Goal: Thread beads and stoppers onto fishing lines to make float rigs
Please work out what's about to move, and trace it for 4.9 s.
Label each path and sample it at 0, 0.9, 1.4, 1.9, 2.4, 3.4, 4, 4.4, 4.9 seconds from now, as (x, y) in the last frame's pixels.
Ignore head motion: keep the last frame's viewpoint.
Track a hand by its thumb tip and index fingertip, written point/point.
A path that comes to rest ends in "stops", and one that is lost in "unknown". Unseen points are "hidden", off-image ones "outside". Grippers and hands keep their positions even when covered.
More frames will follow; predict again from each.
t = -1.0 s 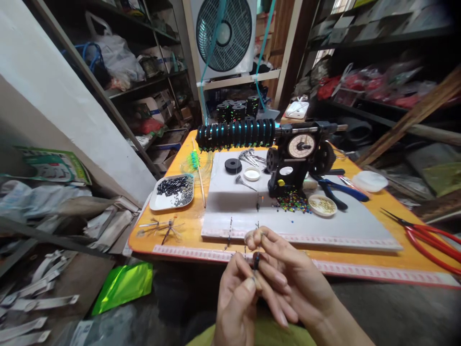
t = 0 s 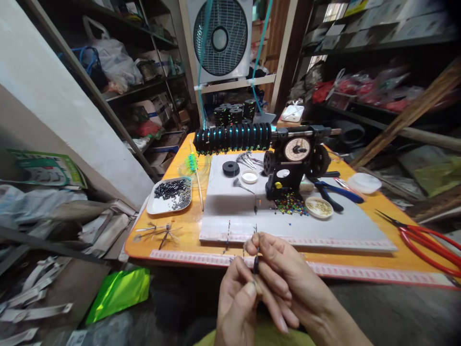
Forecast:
fishing line with black beads and stoppers: (256, 264) (273, 210) (270, 232) (265, 236) (261, 254) (240, 243) (288, 252) (285, 275) (284, 280)
left hand: (250, 280)/(254, 291) (277, 200)/(279, 215) (275, 229)/(286, 249) (263, 230)/(278, 244) (256, 250)/(262, 256) (247, 245)/(228, 222) (280, 254)/(298, 261) (282, 272)/(308, 309) (277, 295)/(303, 342)
right hand: (257, 235)/(248, 254) (278, 171)/(258, 187) (259, 175)/(244, 179) (263, 223)/(264, 228) (264, 220)/(264, 230) (245, 190)/(244, 185) (294, 227)/(291, 257) (282, 239)/(285, 264) (283, 241)/(288, 266)

